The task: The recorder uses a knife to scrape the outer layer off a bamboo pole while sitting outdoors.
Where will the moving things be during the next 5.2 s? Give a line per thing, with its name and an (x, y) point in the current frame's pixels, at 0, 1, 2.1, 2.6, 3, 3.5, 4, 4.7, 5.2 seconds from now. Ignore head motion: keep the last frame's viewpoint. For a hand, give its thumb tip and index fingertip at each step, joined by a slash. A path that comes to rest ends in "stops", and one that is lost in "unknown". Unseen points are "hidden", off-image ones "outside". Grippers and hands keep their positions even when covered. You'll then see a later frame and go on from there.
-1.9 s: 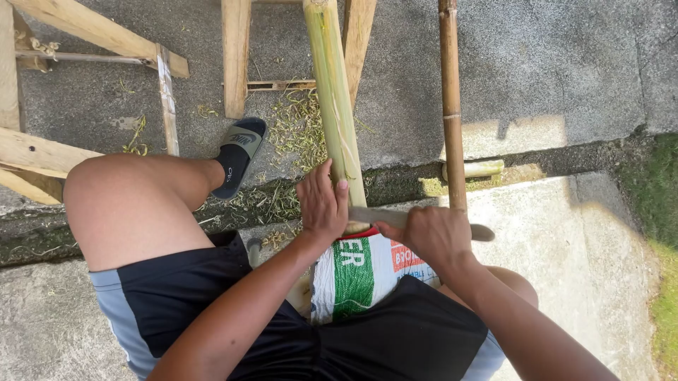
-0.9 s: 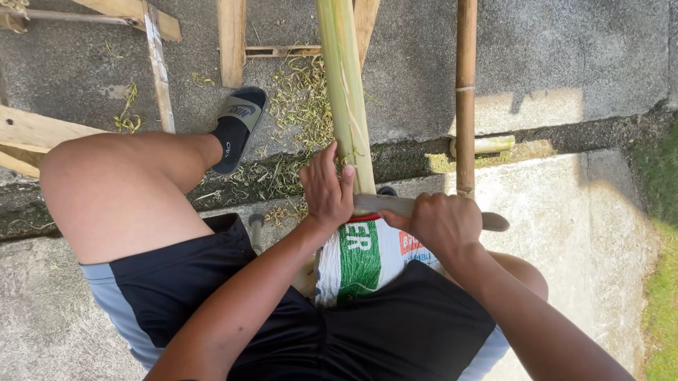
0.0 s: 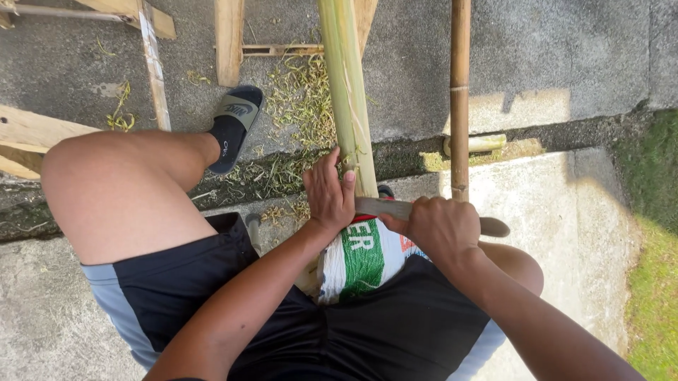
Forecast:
steel knife with dark handle: (403, 211) (405, 213) (403, 208) (409, 213) (412, 219) (414, 213) (413, 210) (403, 177) (398, 152)
pale green bamboo pole: (349, 104) (345, 104) (347, 95) (351, 97) (348, 93) (352, 95) (356, 91) (349, 94) (349, 93)
left hand: (346, 175)/(336, 150) (347, 170)/(335, 144) (346, 166)/(332, 135) (356, 154)/(347, 121) (359, 173)/(336, 144) (361, 165)/(340, 136) (362, 160)/(342, 130) (349, 118)/(330, 93) (346, 89)/(328, 66)
right hand: (382, 222)/(430, 233) (385, 219)/(431, 232) (380, 214)/(426, 229) (401, 218)/(436, 231) (397, 228)/(435, 236) (396, 220)/(430, 222) (396, 215)/(432, 224) (386, 182)/(423, 201) (381, 158)/(423, 184)

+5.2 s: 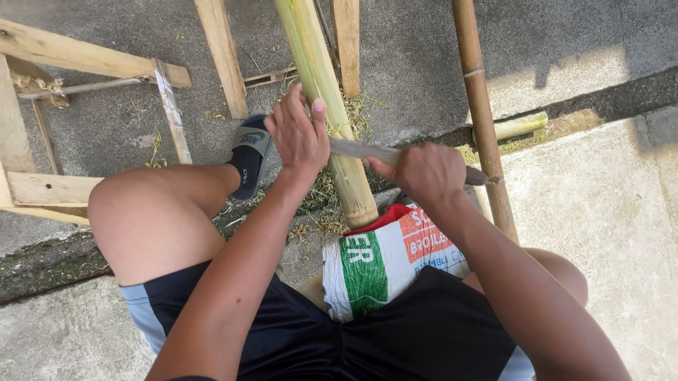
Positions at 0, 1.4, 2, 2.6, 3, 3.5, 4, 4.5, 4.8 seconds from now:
steel knife with dark handle: (383, 156) outside (428, 240) (409, 232) (410, 226) (403, 228) (399, 217) (383, 188) (387, 206)
pale green bamboo pole: (326, 106) hidden (326, 90) (314, 65) (325, 70) (317, 63) (319, 70) (313, 65) (304, 60)
right hand: (366, 163)/(416, 183) (335, 23)/(372, 65) (432, 252)/(461, 259) (416, 252)/(437, 247) (416, 246)/(440, 247) (392, 252)/(438, 263) (390, 237)/(434, 253) (375, 210)/(421, 228) (379, 224)/(421, 240)

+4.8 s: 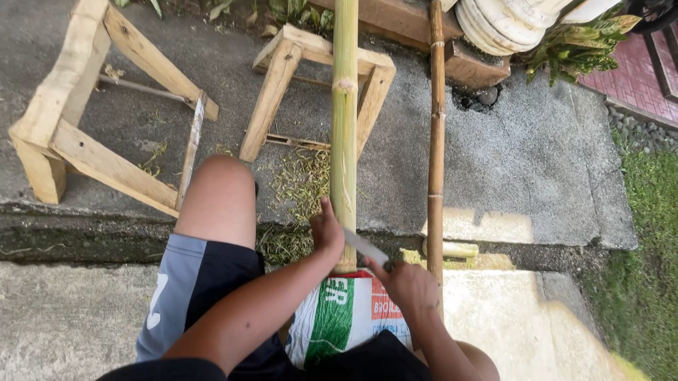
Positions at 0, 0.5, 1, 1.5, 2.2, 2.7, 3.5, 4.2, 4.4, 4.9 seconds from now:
steel knife with dark handle: (374, 254) (375, 273) (373, 274) (376, 275) (376, 209) (378, 207) (375, 235) (378, 287) (375, 257) (380, 287)
pale green bamboo pole: (344, 129) (346, 130) (344, 139) (345, 143) (347, 150) (347, 141) (344, 155) (348, 159) stops
left hand: (323, 198)/(333, 223) (324, 217)/(333, 243) (318, 222)/(328, 236) (320, 224)/(337, 245) (324, 162)/(332, 184) (329, 160)/(336, 185) (326, 197)/(327, 211) (326, 238)/(331, 248) (327, 220)/(331, 232) (335, 242)/(336, 251)
right hand: (367, 265)/(396, 290) (368, 279)/(400, 302) (364, 281)/(400, 304) (368, 283)/(401, 301) (367, 223)/(398, 248) (371, 223)/(402, 246) (370, 250)/(401, 270) (372, 292)/(406, 308) (371, 274)/(402, 290) (376, 295)/(407, 308)

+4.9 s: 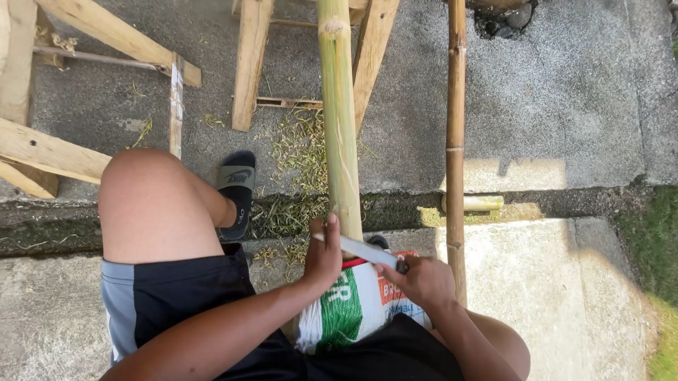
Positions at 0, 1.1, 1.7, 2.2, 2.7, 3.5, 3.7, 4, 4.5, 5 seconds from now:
steel knife with dark handle: (381, 258) (375, 221) (380, 261) (384, 261) (385, 252) (381, 238) (384, 253) stops
pale green bamboo pole: (340, 122) (344, 117) (345, 125) (350, 126) (349, 121) (355, 121) stops
left hand: (331, 213)/(334, 220) (325, 183)/(338, 197) (324, 221)/(339, 233) (329, 221)/(346, 231) (328, 214)/(348, 225) (326, 201)/(348, 219) (330, 220)/(358, 240) (334, 211)/(356, 227) (334, 220)/(358, 230) (337, 218)/(360, 227)
right hand: (377, 266)/(410, 277) (369, 240)/(401, 252) (372, 276)/(413, 286) (376, 274)/(417, 288) (374, 264)/(416, 275) (371, 248)/(414, 265) (371, 266)/(417, 282) (368, 256)/(415, 275) stops

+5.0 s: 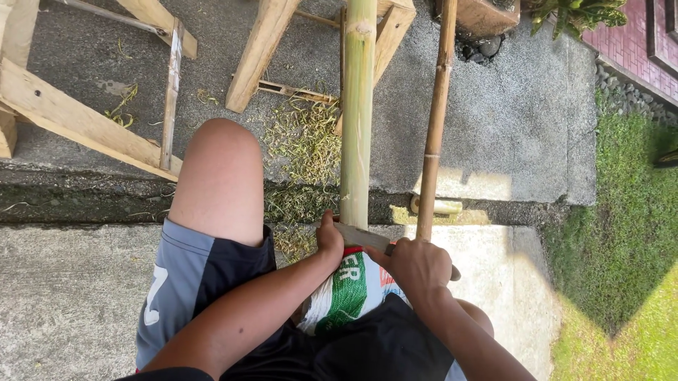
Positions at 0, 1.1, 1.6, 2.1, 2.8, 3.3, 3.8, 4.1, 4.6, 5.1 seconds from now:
steel knife with dark handle: (377, 242) (380, 249) (382, 243) (375, 245) (382, 209) (371, 248) (380, 201) (384, 193) (377, 185) (366, 218)
pale green bamboo pole: (357, 119) (359, 128) (355, 122) (354, 126) (360, 123) (348, 126) (350, 133) (353, 131) (351, 134) (348, 135)
left hand: (327, 211)/(347, 221) (329, 217)/(353, 232) (326, 209)/(346, 224) (365, 254)/(356, 253) (369, 259)/(353, 256) (367, 259)/(356, 255) (365, 256)/(346, 251) stops
right hand: (367, 251)/(410, 273) (371, 258)/(413, 276) (372, 244)/(414, 261) (369, 253)/(407, 266) (383, 221)/(410, 226) (371, 255)/(397, 253) (375, 230)/(402, 233) (378, 228)/(399, 233) (375, 211)/(390, 217) (370, 219)/(379, 221)

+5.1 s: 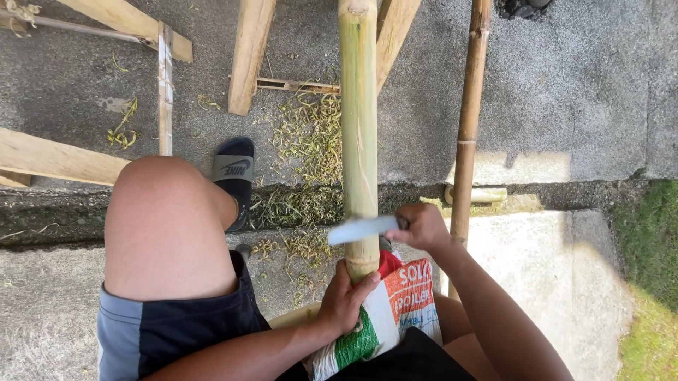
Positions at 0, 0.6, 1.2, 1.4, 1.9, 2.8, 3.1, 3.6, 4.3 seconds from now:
steel knife with dark handle: (383, 224) (384, 159) (418, 79) (399, 107) (390, 120) (387, 235) (429, 141) (430, 93) (462, 71)
pale green bamboo pole: (359, 135) (366, 129) (374, 127) (373, 129) (378, 124) (377, 118) (374, 127) (377, 122) (368, 129)
left hand: (375, 273)/(365, 261) (379, 276)/(370, 261) (385, 276)/(377, 268) (384, 275)/(375, 263) (386, 276)/(376, 261) (384, 268)/(375, 259) (385, 272)/(374, 257) (392, 271)/(380, 259) (386, 258)/(366, 245)
right hand: (387, 228)/(399, 226) (381, 187)/(411, 182) (406, 122)/(443, 133) (400, 127)/(439, 126) (400, 110)/(435, 107) (390, 246)/(430, 237) (422, 176)/(465, 188) (430, 128)/(473, 142) (458, 92)/(493, 127)

